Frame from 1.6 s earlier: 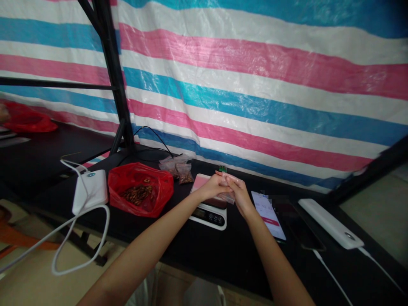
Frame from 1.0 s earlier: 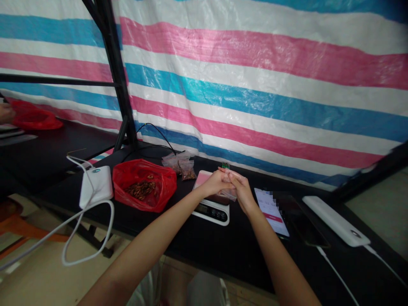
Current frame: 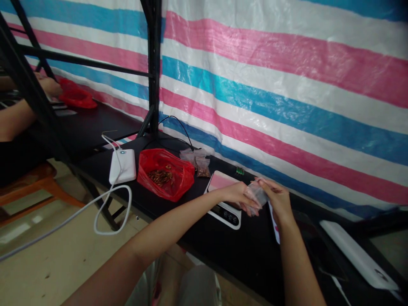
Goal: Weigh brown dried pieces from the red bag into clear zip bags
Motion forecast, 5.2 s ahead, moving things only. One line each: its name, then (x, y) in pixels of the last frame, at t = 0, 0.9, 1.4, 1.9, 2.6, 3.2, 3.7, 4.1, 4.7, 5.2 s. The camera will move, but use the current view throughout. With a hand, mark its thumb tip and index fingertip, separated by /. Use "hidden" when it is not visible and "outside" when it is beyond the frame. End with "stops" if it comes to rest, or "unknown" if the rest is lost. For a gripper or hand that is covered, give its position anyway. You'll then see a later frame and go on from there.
small clear zip bag: (256, 194) (278, 179) (262, 188) stops
small clear zip bag: (202, 167) (202, 167) (202, 167) (201, 164) (235, 176) (232, 177) (223, 176) (223, 188) (224, 190) (201, 167)
left hand: (261, 208)/(260, 208) (246, 168)/(249, 178) (226, 151)/(230, 159) (215, 148)/(219, 156) (240, 164)/(240, 169) (240, 165)/(232, 173) (235, 174)/(230, 178) (236, 187)/(231, 187) (221, 200)/(219, 204) (189, 171)/(185, 173)
right hand: (258, 181)/(256, 179) (283, 173)/(283, 174) (258, 165)/(258, 164) (208, 147)/(207, 148) (240, 170)/(240, 172) (240, 174)/(234, 173) (233, 177)/(228, 183) (235, 189)/(230, 187) (238, 191)/(233, 190) (209, 172)/(205, 172)

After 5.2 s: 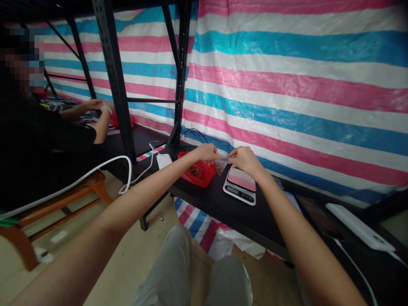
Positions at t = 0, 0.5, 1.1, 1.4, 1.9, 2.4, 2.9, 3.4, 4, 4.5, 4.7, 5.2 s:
small clear zip bag: (221, 162) (202, 142) (200, 150) (199, 157) (197, 158) (200, 156) (198, 152) (199, 153) (199, 153) (248, 150) (264, 155) (250, 160)
left hand: (218, 159)/(215, 160) (197, 133)/(196, 135) (191, 152)/(191, 151) (196, 149)/(195, 152) (195, 151)/(195, 151) (195, 150)/(195, 151) (198, 150)/(199, 147) (199, 152)/(200, 152) (202, 157)/(201, 157) (250, 157)/(246, 162) (262, 163)/(258, 166) (250, 156)/(245, 164)
right hand: (231, 159)/(227, 160) (213, 141)/(206, 150) (207, 149)/(208, 149) (205, 153)/(205, 152) (203, 155)/(203, 153) (206, 154)/(206, 154) (206, 150)/(205, 152) unknown

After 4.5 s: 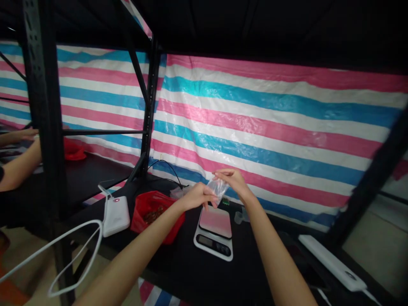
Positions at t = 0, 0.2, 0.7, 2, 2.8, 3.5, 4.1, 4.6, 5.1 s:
small clear zip bag: (217, 189) (234, 192) (223, 195) (225, 193) (227, 191) (228, 195) stops
left hand: (219, 200)/(217, 204) (233, 204)/(229, 207) (222, 192)/(218, 201) (218, 195)/(217, 199) (221, 198)/(220, 200) (225, 200)/(222, 202) (227, 204)/(225, 208) (227, 204)/(225, 207) (225, 199)/(226, 205)
right hand: (215, 173)/(213, 173) (253, 175)/(246, 171) (227, 200)/(224, 201) (229, 203)/(226, 204) (230, 203)/(227, 205) (229, 203)/(228, 207) (226, 205)/(226, 207) (227, 204)/(228, 207) (230, 203)/(228, 205)

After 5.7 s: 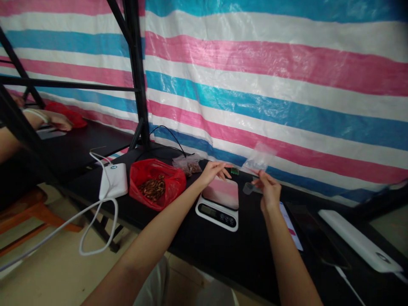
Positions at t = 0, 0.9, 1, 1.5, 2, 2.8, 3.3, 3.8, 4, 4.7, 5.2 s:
small clear zip bag: (258, 160) (262, 187) stops
small clear zip bag: (193, 165) (193, 165) (193, 165) (193, 165) (193, 165) (193, 165) (193, 165) (195, 160) (195, 162) (199, 162) (200, 161)
left hand: (226, 163)/(231, 170) (196, 163)/(193, 157) (196, 163)/(193, 158) (197, 165)/(192, 159) (194, 162)/(193, 161) (191, 162)/(191, 163) (191, 162)/(190, 163) (194, 155)/(194, 156) (196, 156)/(195, 156) (202, 155)/(199, 156) (204, 156)/(200, 158)
right hand: (260, 171)/(256, 173) (274, 188)/(275, 188) (276, 188)/(277, 188) (271, 190)/(272, 191) (275, 189)/(272, 185) (264, 190)/(263, 190) stops

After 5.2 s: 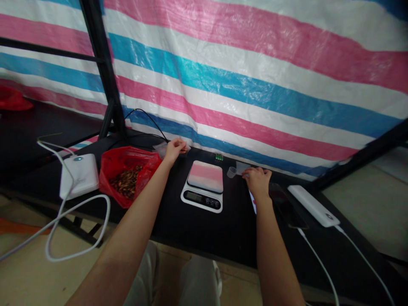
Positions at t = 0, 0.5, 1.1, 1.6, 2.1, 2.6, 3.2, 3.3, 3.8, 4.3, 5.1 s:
small clear zip bag: (184, 147) (185, 148) (186, 148) (185, 148) (185, 147) (213, 155) (217, 161) (217, 162) (221, 164) (187, 165) (125, 155)
left hand: (189, 143)/(184, 145) (190, 144)/(186, 145) (192, 146)/(188, 147) (191, 145)/(187, 147) (190, 145)/(186, 146) (217, 153)/(214, 155) (222, 159)/(219, 164) (222, 159)/(219, 165) (221, 171)/(220, 175) (186, 157)/(194, 157) (111, 158)/(128, 148)
right hand: (246, 175)/(243, 175) (244, 174)/(242, 175) (245, 174)/(243, 174) (244, 174)/(243, 174) (244, 174)/(243, 172) (223, 162)/(223, 157) (220, 164)/(216, 167) (221, 163)/(217, 166) (231, 163)/(229, 164) (201, 161)/(197, 158) (145, 149)/(144, 154)

